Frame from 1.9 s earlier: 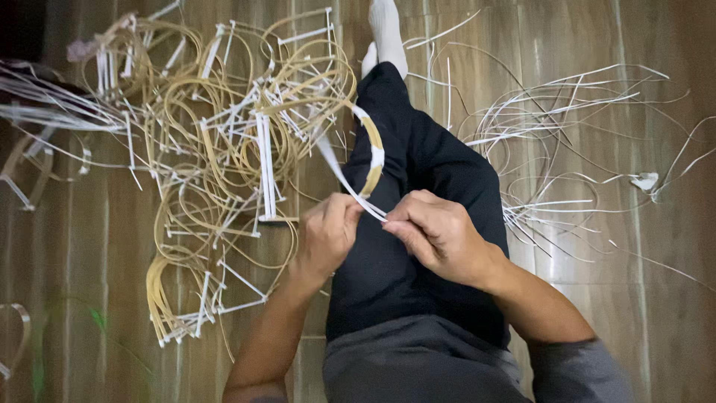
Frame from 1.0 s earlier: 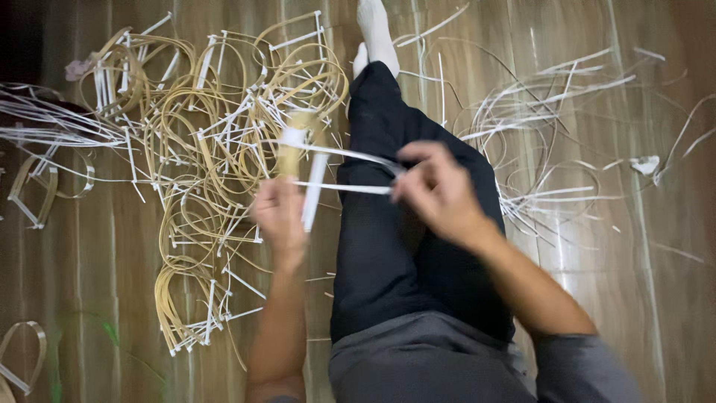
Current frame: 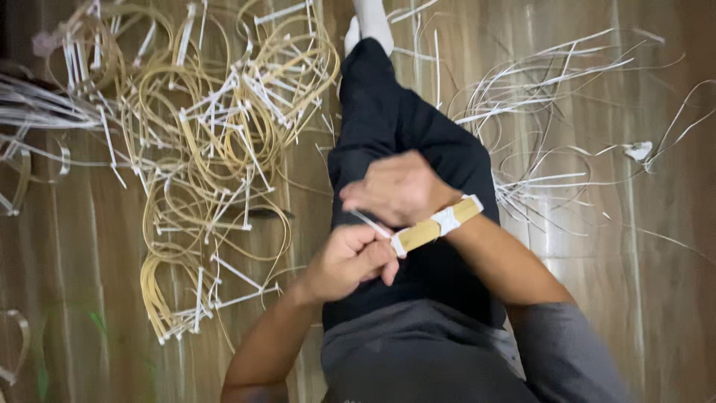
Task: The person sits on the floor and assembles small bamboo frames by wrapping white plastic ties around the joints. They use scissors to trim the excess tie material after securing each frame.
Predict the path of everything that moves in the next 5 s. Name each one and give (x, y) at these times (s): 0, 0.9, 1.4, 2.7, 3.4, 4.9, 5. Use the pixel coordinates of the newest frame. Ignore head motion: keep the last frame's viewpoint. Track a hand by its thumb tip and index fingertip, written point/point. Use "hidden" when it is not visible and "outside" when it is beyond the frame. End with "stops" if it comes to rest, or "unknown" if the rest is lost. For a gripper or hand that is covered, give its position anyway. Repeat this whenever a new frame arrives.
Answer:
bamboo frame with white wrapped bands: (439, 224) (356, 152) (361, 154) (403, 190) (381, 166) (345, 176) (340, 177)
long white plastic tie: (369, 222) (311, 180) (337, 177) (364, 207) (346, 208) (294, 188) (287, 202)
left hand: (388, 243)/(400, 252) (346, 200)/(339, 201) (342, 208)/(341, 219) (367, 232)/(367, 243) (364, 217)/(368, 215) (314, 210)/(319, 221) (309, 210)/(316, 219)
right hand: (355, 202)/(355, 197) (380, 231)/(375, 226) (380, 210)/(376, 208) (363, 192)/(367, 188) (389, 225)/(384, 199) (355, 210)/(356, 206) (358, 214)/(357, 211)

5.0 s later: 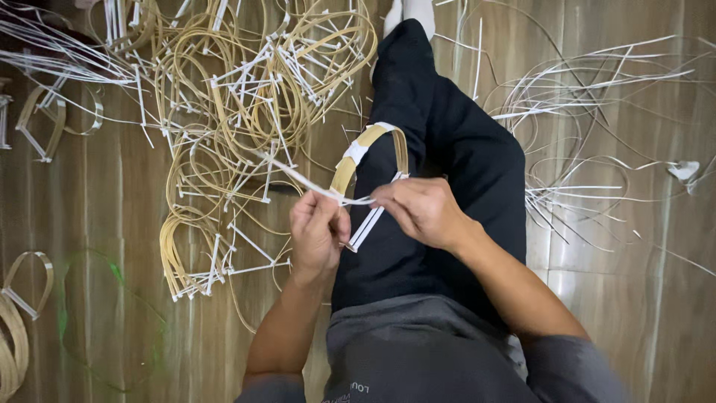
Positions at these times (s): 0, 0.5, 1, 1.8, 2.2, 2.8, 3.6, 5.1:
bamboo frame with white wrapped bands: (362, 162) (362, 162) (313, 233) (355, 308) (356, 304) (351, 314) (347, 307) (346, 309)
long white plastic tie: (308, 182) (298, 193) (374, 200) (462, 268) (460, 273) (251, 288) (320, 255) (381, 245)
left hand: (328, 193)/(333, 202) (343, 205)/(336, 195) (286, 185)/(298, 190) (383, 241)/(381, 216) (389, 250)/(382, 236) (210, 300)/(207, 299) (377, 263)/(368, 265) (387, 258)/(384, 249)
right hand: (378, 202)/(378, 199) (355, 187)/(352, 185) (459, 193)/(451, 167) (394, 238)/(378, 220) (398, 240)/(383, 224) (389, 239)/(375, 229) (396, 240)/(381, 226) (395, 244)/(380, 226)

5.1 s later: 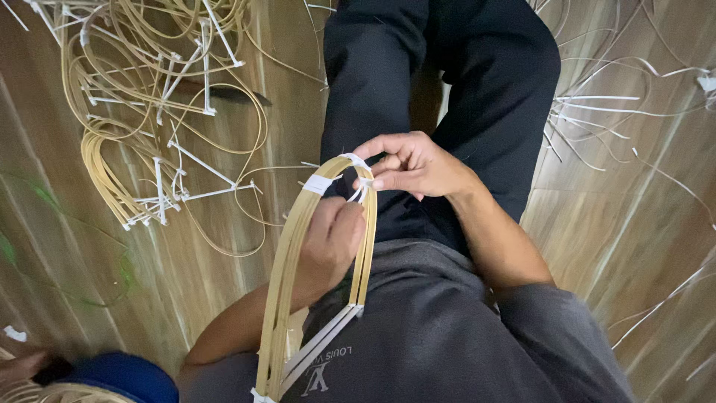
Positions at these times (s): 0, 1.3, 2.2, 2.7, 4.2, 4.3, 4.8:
bamboo frame with white wrapped bands: (313, 263) (313, 263) (313, 272) (310, 264) (110, 170) (103, 130) (328, 139)
long white plastic tie: (356, 196) (247, 144) (271, 170) (236, 149) hidden (120, 214) (390, 196)
left hand: (364, 212)/(359, 202) (144, 123)/(166, 120) (195, 128)/(202, 141) (249, 159)/(252, 148) (55, 211)/(95, 197) (122, 193)/(144, 195) (321, 185)/(326, 177)
right hand: (373, 184)/(353, 158) (362, 187)/(342, 154) (352, 194)/(327, 169) (348, 192)/(319, 165) (567, 106)/(570, 81) (553, 118)/(556, 103) (501, 179)/(509, 179)

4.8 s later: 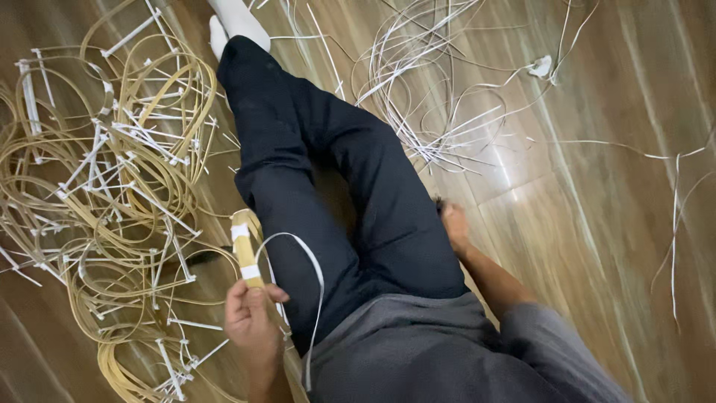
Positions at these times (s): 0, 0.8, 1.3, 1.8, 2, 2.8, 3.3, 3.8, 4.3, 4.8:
bamboo frame with white wrapped bands: (246, 252) (233, 253) (198, 269) (157, 285) (174, 280) (155, 284) (165, 286) (189, 280) (63, 324) outside
long white plastic tie: (317, 269) (309, 269) (316, 283) (295, 290) (311, 287) (272, 294) (267, 288) (275, 339) (281, 315) (291, 264)
black scissors: (440, 205) (450, 235) (442, 214) (467, 187) (443, 182) (258, 338) (255, 328) (256, 269) (276, 247) (318, 177)
left hand: (255, 288)/(257, 279) (244, 287)/(240, 271) (214, 298)/(215, 301) (196, 302)/(190, 308) (202, 295)/(197, 302) (212, 293)/(174, 297) (231, 288)/(201, 295) (232, 297)/(204, 287) (37, 347)/(37, 357) (229, 277)/(223, 271)
right hand: (434, 205)/(442, 200) (442, 238)/(450, 234) (429, 233)/(435, 226) (457, 200)/(468, 191) (413, 208)/(422, 204) (258, 373)/(269, 373) (254, 348)/(281, 350) (244, 296)/(243, 272) (268, 276)/(273, 265) (308, 207)/(312, 197)

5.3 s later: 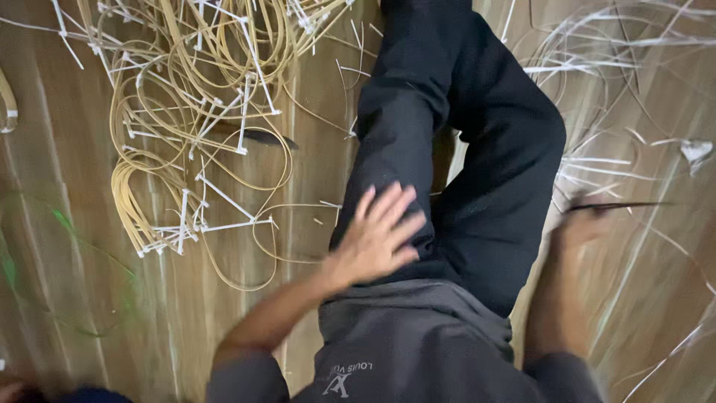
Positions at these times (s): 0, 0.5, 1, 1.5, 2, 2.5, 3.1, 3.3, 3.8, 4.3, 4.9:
black scissors: (599, 206) hidden hidden hidden hidden hidden hidden hidden hidden hidden (528, 183)
bunch of bamboo arches with white crossbars: hidden hidden (180, 28) (155, 193) (336, 167) (343, 160) (312, 174) (318, 175) (277, 203) (255, 197) (240, 162)
left hand: (410, 252)/(416, 213) (290, 80)/(264, 55) (208, 68)/(205, 65) (184, 183)/(172, 172) (360, 233)/(352, 212) (330, 221)/(336, 216) (299, 213)/(294, 187) (313, 205)/(311, 185) (256, 218)/(255, 207) (172, 214)/(177, 197) (140, 220)/(138, 211)
right hand: (603, 187)/(608, 185) (492, 201)/(506, 198) (522, 194)/(529, 191) (582, 172)/(588, 161) (354, 211)/(348, 191) (351, 210)/(348, 185) (334, 228)/(328, 215) (329, 220)/(324, 211) (438, 175)/(434, 158) (501, 221)/(502, 225) (477, 236)/(483, 234)

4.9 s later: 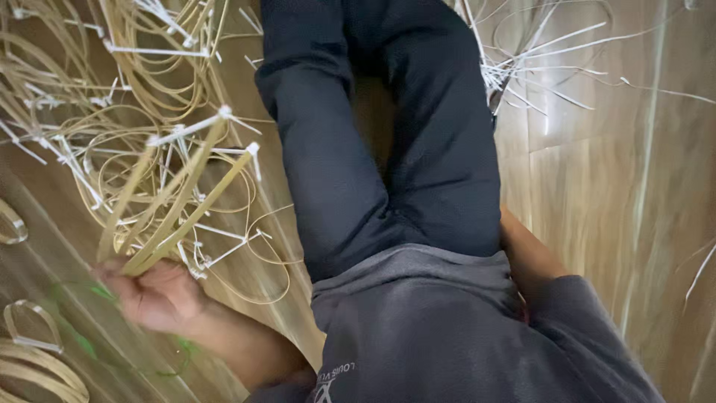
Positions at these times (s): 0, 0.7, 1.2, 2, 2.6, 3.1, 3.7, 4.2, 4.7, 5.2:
black scissors: (497, 101) (488, 114) (493, 153) (326, 146) (322, 152) (319, 154) (316, 146) (340, 203) (300, 213) (341, 194)
bunch of bamboo arches with white crossbars: (179, 196) (183, 190) (186, 203) (206, 202) (203, 201) (207, 207) (220, 207) (192, 187) (214, 190) (189, 198)
left hand: (107, 277)/(98, 271) (102, 274)/(95, 277) (99, 291)/(100, 293) (121, 288)/(105, 292) (121, 286)/(104, 286) (117, 290)/(105, 294) (128, 291)/(117, 296) (119, 282)/(98, 274) (134, 271)/(112, 261) (98, 297)/(94, 301)
right hand: (460, 176)/(468, 172) (479, 134)/(491, 132) (486, 149)/(492, 169) (325, 161)/(324, 133) (324, 158)/(315, 138) (313, 163)/(315, 142) (302, 162)/(321, 147) (306, 224)/(327, 214) (298, 253)/(289, 245) (336, 202)/(350, 231)

